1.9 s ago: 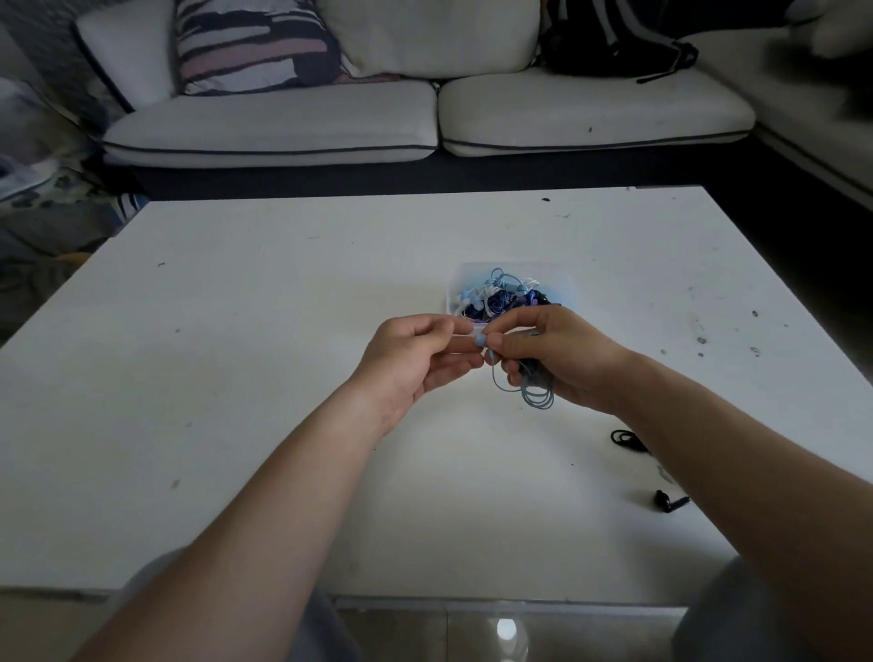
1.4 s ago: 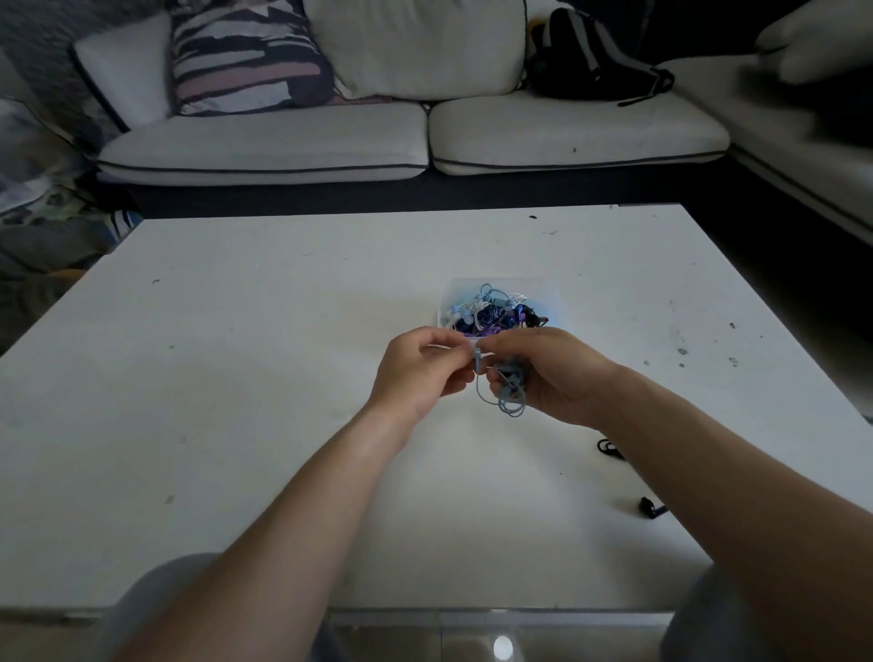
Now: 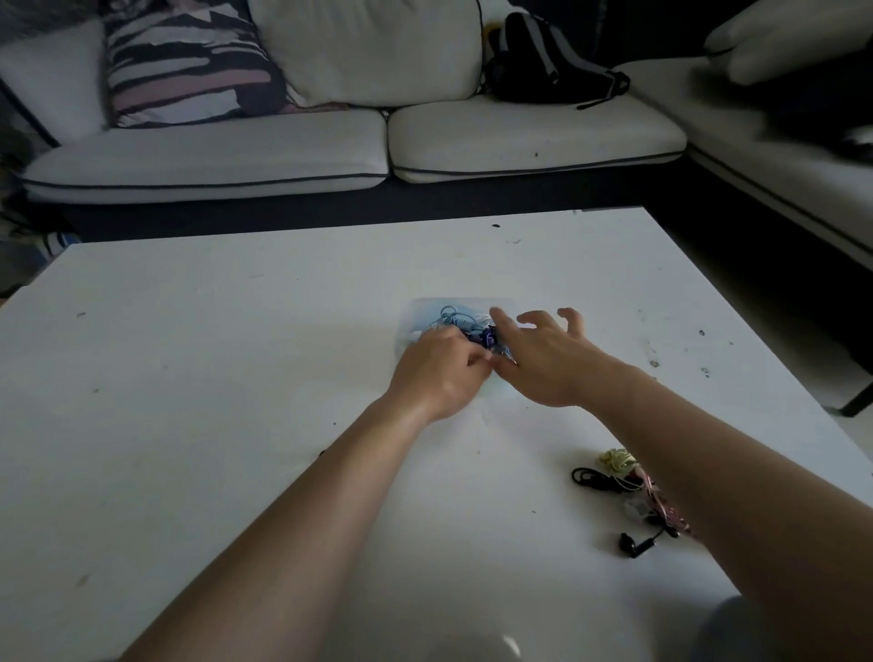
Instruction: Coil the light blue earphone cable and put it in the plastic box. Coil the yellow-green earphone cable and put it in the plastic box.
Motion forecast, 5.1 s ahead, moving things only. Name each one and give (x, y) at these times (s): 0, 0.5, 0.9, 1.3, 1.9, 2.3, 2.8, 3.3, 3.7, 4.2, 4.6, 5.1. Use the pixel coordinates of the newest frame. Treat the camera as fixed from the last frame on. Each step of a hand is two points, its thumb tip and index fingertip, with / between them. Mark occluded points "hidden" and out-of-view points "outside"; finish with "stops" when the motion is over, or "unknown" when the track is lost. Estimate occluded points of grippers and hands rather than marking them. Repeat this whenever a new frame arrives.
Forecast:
light blue earphones: (499, 347) (506, 356) (519, 356) stops
yellow-green earphones: (618, 463) (618, 463) (618, 463) (615, 466) (567, 387) (539, 371) (504, 364) (428, 401) (425, 388) (434, 378) (444, 369) (441, 365)
pink earphones: (662, 502) (662, 502) (662, 502) (662, 502) (621, 466) (583, 444) (583, 444) (583, 444) (583, 444) hidden hidden hidden
black earphones: (617, 502) (617, 502) (617, 502) (617, 502) (575, 461) (534, 466) stops
left hand: (484, 358)/(481, 383) (462, 363)/(486, 337) (581, 451)/(599, 438) (598, 476)/(609, 449) (563, 438)/(558, 399) (541, 428)/(545, 401) (485, 405)/(501, 391) (403, 414)/(421, 393) (394, 397)/(388, 392) (336, 476)/(348, 469) (327, 478)/(347, 465) (375, 408)/(372, 399)
right hand: (493, 349)/(498, 318) (492, 367)/(501, 316) (622, 411)/(598, 403) (625, 465)/(622, 461) (569, 372)/(567, 374) (541, 349)/(542, 346) (511, 354)/(510, 352) (411, 401)/(407, 409) (397, 388)/(390, 392) (399, 389)/(405, 388) (404, 378)/(408, 377) (401, 376)/(406, 372)

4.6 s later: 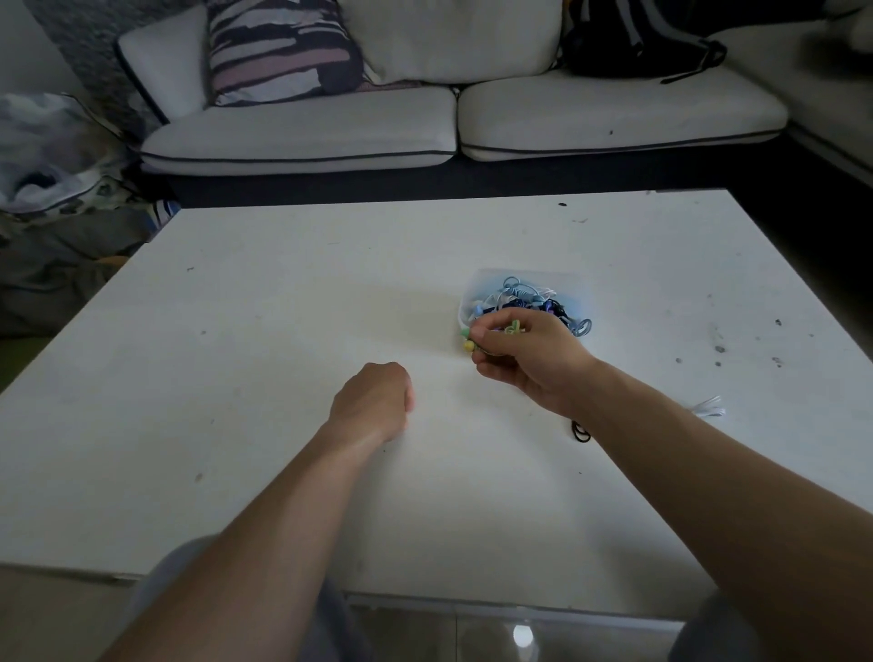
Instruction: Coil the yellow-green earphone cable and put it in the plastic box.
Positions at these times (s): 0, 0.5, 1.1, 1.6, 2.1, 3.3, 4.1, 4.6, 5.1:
yellow-green earphones: (506, 330) (503, 326) (495, 323) (498, 327) (499, 329) (502, 332) (503, 335) (501, 334) (490, 344)
green ear tip: hidden hidden (437, 328) (439, 335) (443, 342) (450, 348) stops
left hand: (392, 421)/(410, 412) (442, 359)/(440, 350) (426, 340)/(434, 319) (429, 344)/(436, 326) (435, 350)/(440, 332) (443, 356)/(447, 338) (445, 355)/(449, 336) (443, 348)/(451, 334) (419, 365)/(424, 362)
right hand: (469, 335)/(473, 334) (468, 332)/(472, 328) (457, 330)/(454, 326) (460, 335)/(456, 333) (462, 344)/(456, 343) (466, 349)/(459, 349) (467, 349)/(459, 348) (466, 346)/(462, 346) (457, 363)/(462, 350)

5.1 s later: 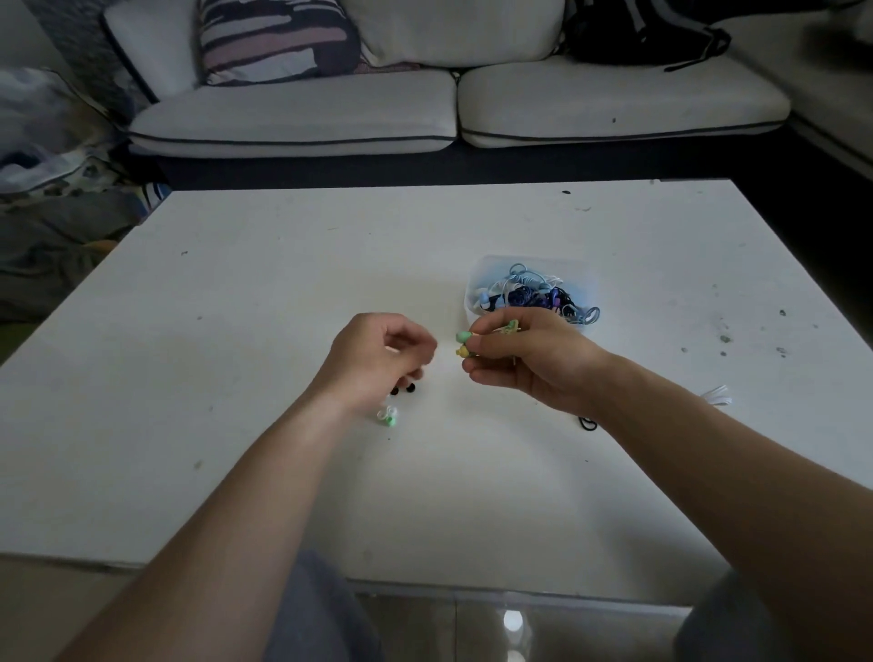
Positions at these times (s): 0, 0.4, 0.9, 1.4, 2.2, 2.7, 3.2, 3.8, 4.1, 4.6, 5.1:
green ear tip: (464, 336) (463, 358) (464, 355) (462, 322) (463, 322) (462, 328) (464, 333) (466, 333) stops
green ear tip: (390, 420) (402, 397) (417, 365) (433, 331) (444, 333) (448, 342) (453, 345) (455, 346) (458, 353) stops
left hand: (428, 352)/(433, 349) (386, 425)/(394, 422) (382, 412)/(400, 401) (427, 344)/(431, 324) (434, 340)/(437, 322) (442, 345)/(443, 328) (443, 352)/(446, 332) (446, 352)/(448, 334) (448, 357)/(450, 339) stops
right hand: (468, 349)/(473, 337) (468, 370)/(475, 358) (467, 370)/(473, 351) (467, 338)/(472, 325) (465, 340)/(473, 323) (466, 345)/(474, 329) (468, 350)/(476, 334) stops

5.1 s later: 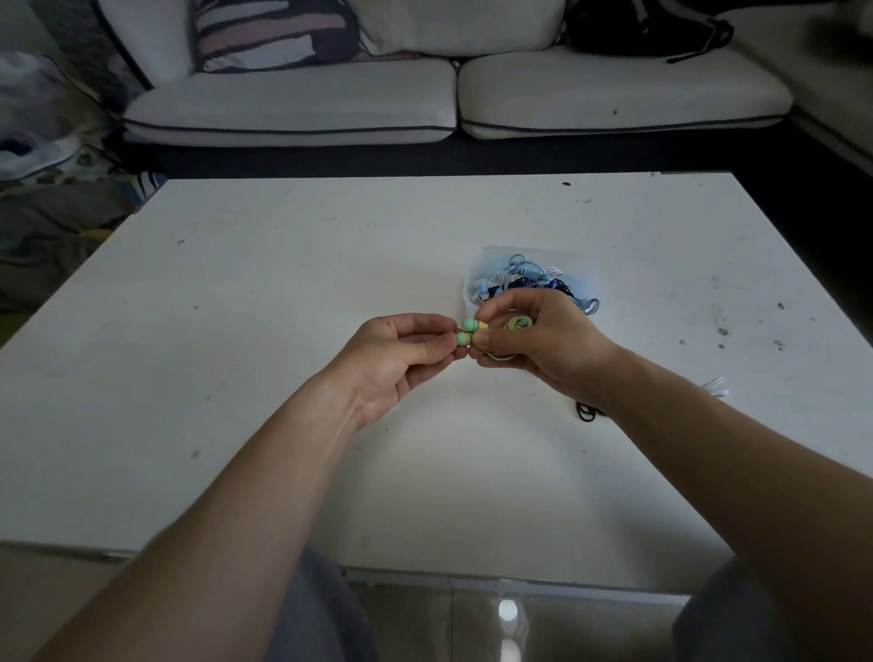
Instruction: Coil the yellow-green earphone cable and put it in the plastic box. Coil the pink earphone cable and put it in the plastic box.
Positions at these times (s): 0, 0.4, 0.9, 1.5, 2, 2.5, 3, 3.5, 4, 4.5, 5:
yellow-green earphones: (516, 325) (516, 325) (517, 322) (520, 329) (571, 272) (578, 297) stops
pink earphones: (627, 372) (627, 372) (627, 372) (627, 372) (627, 372) (627, 372) (627, 372) (653, 383) (643, 319) (581, 303) (532, 305)
green ear tip: (471, 325) (469, 326) (469, 320) (476, 327) (501, 265) (522, 276) (540, 286) stops
green ear tip: (464, 338) (464, 338) (464, 332) (475, 329) (500, 267) (512, 279) (525, 291) (536, 302) (536, 302) hidden hidden
left hand: (453, 345)/(454, 327) (455, 344)/(452, 329) (456, 337)/(457, 319) (482, 336)/(481, 320) (507, 276)/(501, 261) (539, 295)/(547, 288) (568, 330)/(589, 329) (611, 390)/(626, 390) (585, 364)/(580, 346) (527, 354)/(535, 328) (469, 342)/(486, 329)
right hand: (473, 339)/(479, 324) (474, 342)/(480, 325) (475, 335)/(478, 319) (480, 340)/(483, 325) (583, 231)/(555, 250) (616, 217)/(581, 225) (632, 310)/(615, 304) (634, 381)/(636, 375) (655, 303)/(645, 319) (577, 290)/(572, 297) (536, 295)/(509, 301)

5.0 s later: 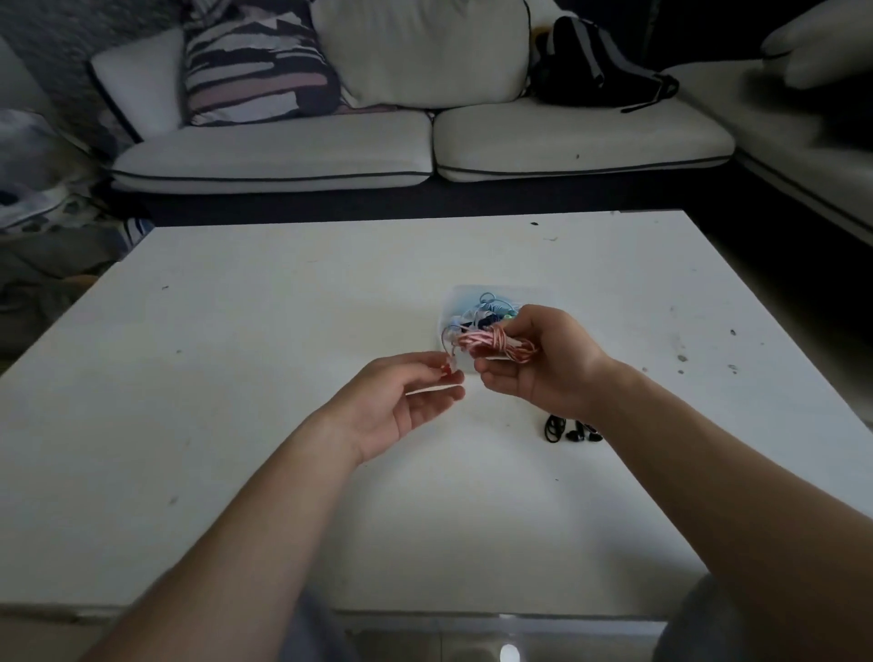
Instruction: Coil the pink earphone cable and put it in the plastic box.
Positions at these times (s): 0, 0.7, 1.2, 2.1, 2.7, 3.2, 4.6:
pink earphones: (494, 343) (467, 373) (463, 380) (462, 378) (444, 377) (448, 379) (460, 396)
translucent white ear tip: hidden hidden hidden hidden (417, 346) (420, 345) (429, 369)
left hand: (440, 378)/(456, 365) (436, 349)/(433, 347) (364, 391)/(375, 381) (353, 393)/(359, 390) (415, 354)/(416, 339) (413, 353)/(420, 340) (426, 374)/(427, 359)
right hand: (499, 333)/(475, 339) (447, 336)/(447, 357) (450, 364)/(451, 369) (451, 356)/(443, 359) (429, 347)/(430, 346) (432, 348)/(434, 349) (443, 372)/(436, 368)

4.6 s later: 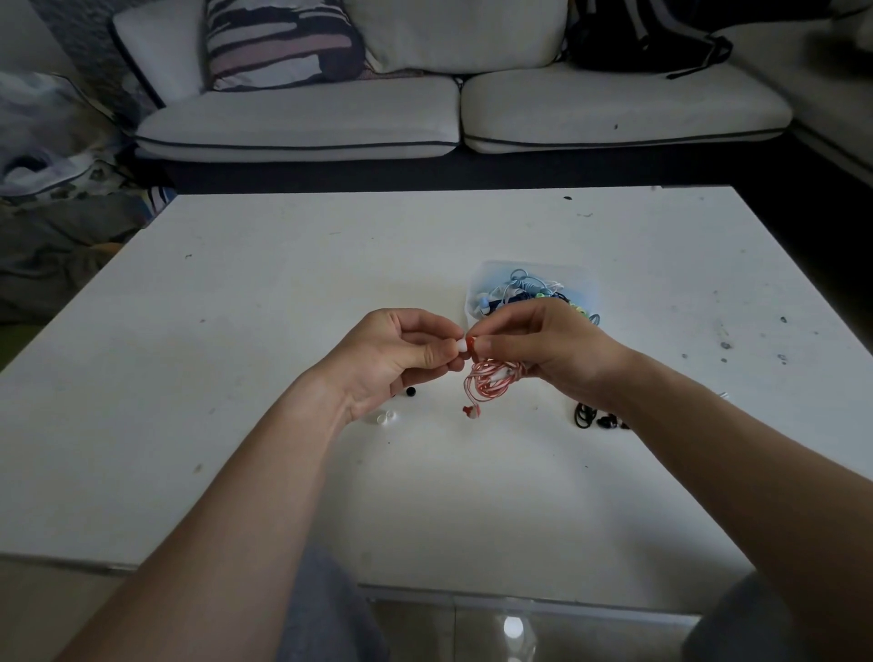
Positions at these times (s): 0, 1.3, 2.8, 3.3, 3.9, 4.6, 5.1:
translucent white ear tip: (461, 347) (466, 340) (472, 344) (472, 338) (472, 337) (468, 329) (476, 334)
left hand: (458, 352)/(459, 336) (465, 345)/(465, 329) (473, 347)/(470, 338) (471, 345)/(470, 336) (475, 342)/(471, 334) (468, 333)/(472, 324) (476, 339)/(477, 331)
right hand: (474, 350)/(468, 346) (476, 343)/(474, 340) (479, 348)/(475, 343) (485, 345)/(477, 340) (479, 342)/(474, 341) (484, 334)/(478, 331) (482, 335)/(478, 331)

